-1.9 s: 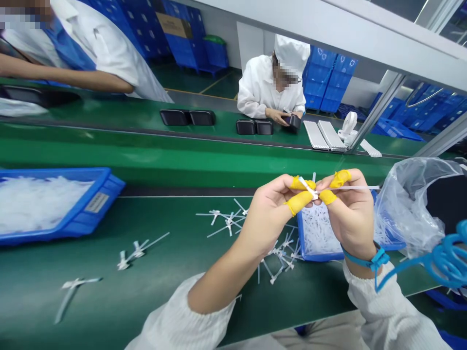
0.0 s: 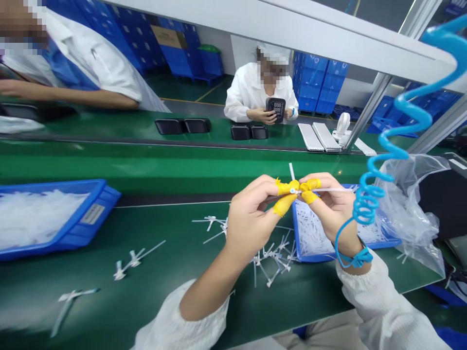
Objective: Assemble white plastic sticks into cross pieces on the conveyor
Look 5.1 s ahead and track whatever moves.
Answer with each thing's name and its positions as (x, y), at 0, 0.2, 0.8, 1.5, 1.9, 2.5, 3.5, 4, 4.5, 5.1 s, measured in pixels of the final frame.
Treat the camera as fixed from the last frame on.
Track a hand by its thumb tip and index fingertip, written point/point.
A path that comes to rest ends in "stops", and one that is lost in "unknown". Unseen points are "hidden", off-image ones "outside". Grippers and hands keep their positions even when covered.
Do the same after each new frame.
translucent white plastic stick: (326, 190) (327, 189) (316, 187) hidden hidden hidden hidden hidden hidden hidden
white plastic connector with tubes: hidden hidden hidden hidden hidden hidden (273, 237) (294, 218) (320, 236) (329, 231)
left hand: (301, 196)/(294, 200) (296, 195)/(292, 201) (288, 191)/(287, 190) (275, 207)/(278, 195) unknown
right hand: (302, 194)/(302, 190) (300, 195)/(300, 190) (295, 193)/(296, 187) (331, 173)/(328, 173) unknown

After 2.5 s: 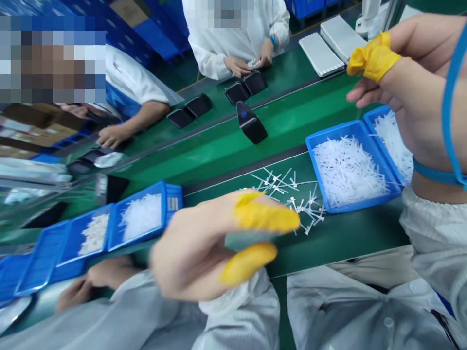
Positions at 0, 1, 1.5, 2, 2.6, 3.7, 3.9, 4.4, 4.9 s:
white plastic connector with tubes: hidden (297, 194) (312, 172) (349, 185) (361, 177) (341, 169) (337, 167) (332, 161) (321, 156)
translucent white plastic stick: hidden hidden hidden hidden hidden (340, 143) (335, 136) (338, 119) (335, 122)
right hand: (369, 66)/(356, 71) (382, 108)/(393, 117) unknown

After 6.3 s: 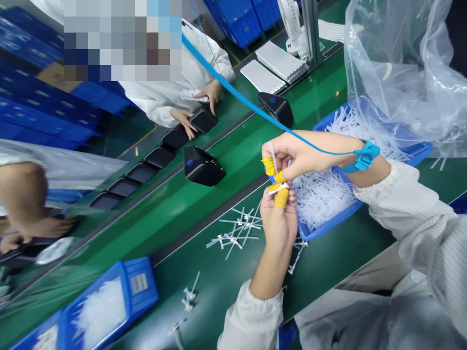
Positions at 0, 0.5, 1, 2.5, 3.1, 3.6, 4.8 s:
left hand: (287, 188)/(280, 186) (288, 189)/(281, 187) (288, 189)/(282, 186) (277, 184)/(271, 182) (276, 183)/(265, 182) (276, 184)/(271, 184) (235, 210)/(238, 196)

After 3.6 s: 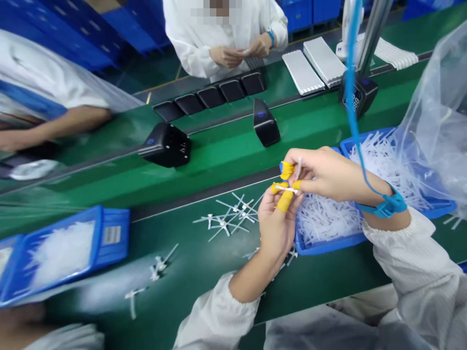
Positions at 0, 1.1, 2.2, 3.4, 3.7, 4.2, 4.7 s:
pair of white plastic connectors with tubes: hidden hidden (283, 221) (251, 220) (265, 211) (290, 207) (292, 206)
left hand: (292, 191)/(285, 187) (237, 199)/(243, 185) (279, 224)/(289, 221) (251, 224)/(259, 214) (279, 224)/(277, 200) (285, 209)/(282, 196) (292, 208)/(289, 196)
right hand: (288, 186)/(289, 180) (336, 161)/(335, 144) (396, 177)/(395, 169) (406, 180)/(400, 166) (415, 180)/(402, 170) (399, 185)/(388, 186) (404, 180)/(396, 176)

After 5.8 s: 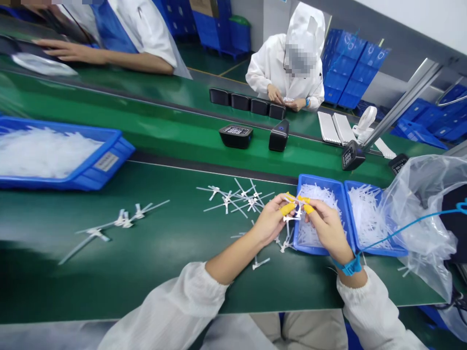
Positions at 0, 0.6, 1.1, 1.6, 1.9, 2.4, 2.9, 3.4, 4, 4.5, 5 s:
small bunch of translucent white sticks: (306, 201) (320, 192) (317, 198) (305, 203) (303, 204) (299, 206) (313, 204) (311, 209) (324, 205) (324, 206) (320, 211)
left hand: (297, 205)/(293, 201) (300, 209)/(299, 204) (302, 212)/(301, 205) (298, 206)/(296, 203) (301, 210)/(299, 205) (301, 212)/(298, 208) (299, 207)/(295, 204) (302, 210)/(298, 206) (304, 211)/(300, 206) (303, 212)/(300, 209) (304, 213)/(299, 210)
right hand: (305, 207)/(299, 208) (321, 199)/(317, 197) (316, 202)/(311, 199) (304, 208)/(300, 212) (303, 211)/(297, 211) (303, 214)/(292, 214) (312, 206)/(318, 203) (302, 211)/(303, 208) (306, 211)/(313, 211) (306, 210)/(313, 210) (304, 214)/(314, 211)

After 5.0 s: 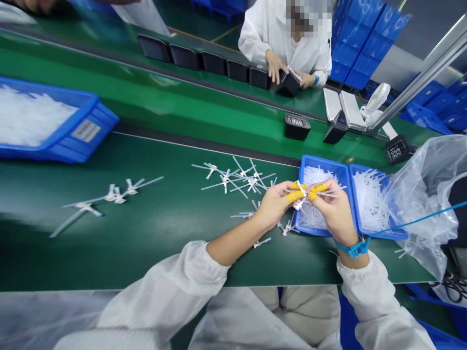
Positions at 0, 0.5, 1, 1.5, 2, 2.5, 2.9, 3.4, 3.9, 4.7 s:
left hand: (307, 194)/(302, 191) (309, 194)/(302, 194) (305, 195)/(300, 197) (306, 193)/(299, 195) (303, 193)/(298, 196) (303, 194)/(298, 199) (302, 193)/(301, 200) (299, 192)/(300, 188) (300, 197)/(305, 200) (300, 195)/(302, 198)
right hand: (307, 195)/(317, 193) (308, 196)/(317, 194) (306, 197)/(312, 198) (306, 195)/(311, 192) (305, 196)/(306, 192) (306, 197)/(306, 193) (306, 197)/(305, 196) (304, 194)/(305, 191) (306, 196)/(307, 196) (307, 192)/(306, 192)

